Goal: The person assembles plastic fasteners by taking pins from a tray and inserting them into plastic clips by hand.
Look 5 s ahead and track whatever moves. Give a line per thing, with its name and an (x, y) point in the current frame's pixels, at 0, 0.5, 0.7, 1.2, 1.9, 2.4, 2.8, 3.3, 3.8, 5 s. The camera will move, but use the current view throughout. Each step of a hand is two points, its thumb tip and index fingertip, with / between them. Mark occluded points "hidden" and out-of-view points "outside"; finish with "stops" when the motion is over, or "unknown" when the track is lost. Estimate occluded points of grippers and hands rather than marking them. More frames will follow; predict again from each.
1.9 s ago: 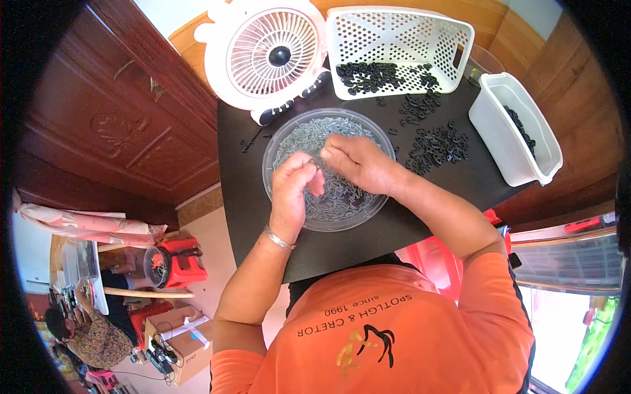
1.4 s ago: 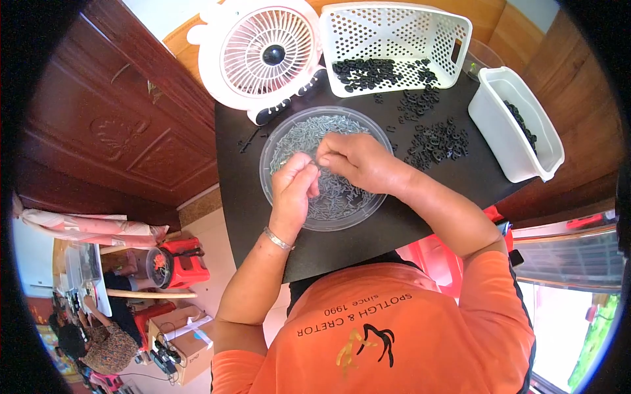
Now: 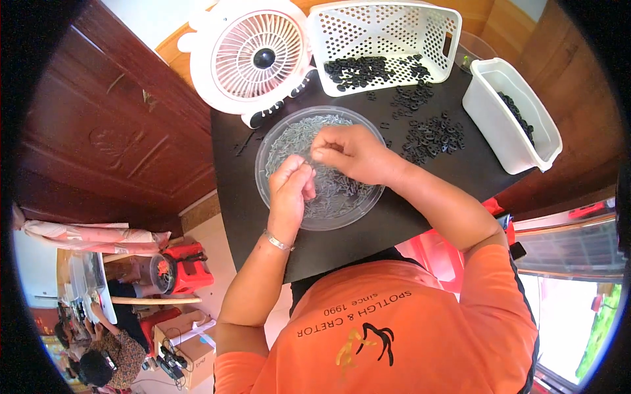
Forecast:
black plastic clip frame: (307, 164) (309, 167) (311, 169) (288, 163) (291, 160) (295, 162) (299, 162) (294, 162) stops
left hand: (306, 165)/(312, 175) (306, 166)/(312, 176) (305, 169)/(310, 177) (284, 168)/(289, 175) (290, 163)/(295, 172) (295, 165)/(301, 172) (300, 167)/(304, 173) (293, 166)/(297, 172) stops
right hand: (316, 154)/(321, 156) (312, 159)/(317, 157) (318, 160)/(323, 156) (416, 101)/(416, 98) (416, 110)/(416, 104) (378, 124)/(377, 119) (402, 113)/(401, 106) (391, 121)/(390, 115) (343, 158)/(343, 150) (413, 117)/(415, 109)

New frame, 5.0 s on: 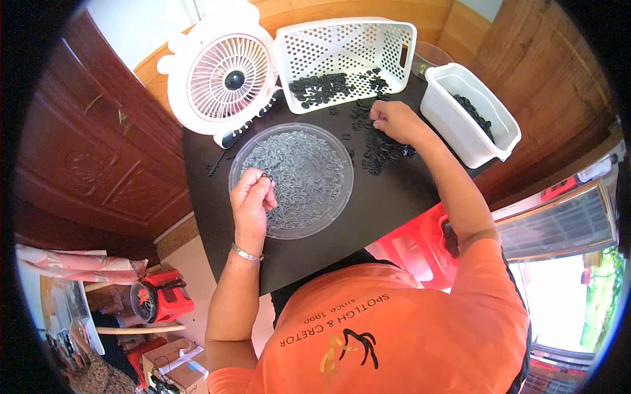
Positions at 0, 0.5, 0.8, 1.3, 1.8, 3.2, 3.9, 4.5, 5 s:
black plastic clip frame: (266, 176) (261, 180) (260, 180) (264, 182) (274, 182) (270, 180) (272, 177) (276, 180) (365, 119)
black oval plastic clip piece: hidden (280, 155) (275, 160) (270, 165) (270, 168) (269, 174) (271, 174) (276, 179) (365, 119)
left hand: (265, 179)/(270, 185) (257, 181)/(267, 187) (255, 181)/(264, 187) (257, 180)/(266, 187) (267, 183)/(277, 189) (267, 182)/(272, 190) (265, 179)/(275, 184) (264, 177)/(278, 182) (267, 182)/(281, 192)
right hand: (377, 127)/(378, 119) (289, 158)/(273, 147) (283, 163)/(267, 154) (278, 170)/(261, 158) (279, 169)/(275, 166) (279, 176)/(273, 172) (280, 188)/(275, 168) (278, 191)/(273, 176) (281, 193)/(288, 189)

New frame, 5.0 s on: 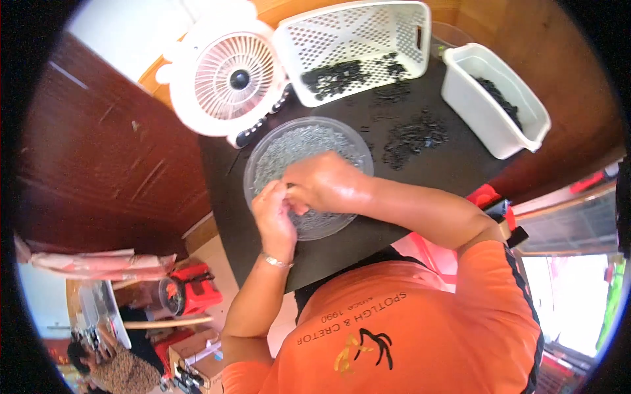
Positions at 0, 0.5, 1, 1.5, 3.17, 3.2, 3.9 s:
black plastic clip frame: (376, 112) (474, 49) hidden hidden hidden hidden hidden
black oval plastic clip piece: (375, 111) (474, 49) hidden hidden hidden hidden hidden
black plastic clip frame: hidden hidden hidden hidden (280, 175) (281, 175) (293, 178)
left hand: (278, 184)/(294, 193) (272, 177)/(287, 178) (274, 176)/(287, 179) (264, 173)/(278, 177) (280, 178)/(284, 186) (282, 178)/(286, 187) (291, 180)/(297, 186)
right hand: (293, 195)/(301, 190) (461, 56)/(467, 40) (382, 125)/(379, 114) (367, 127)/(371, 120) (305, 158)/(318, 162) (304, 157)/(320, 163) (301, 163)/(315, 170)

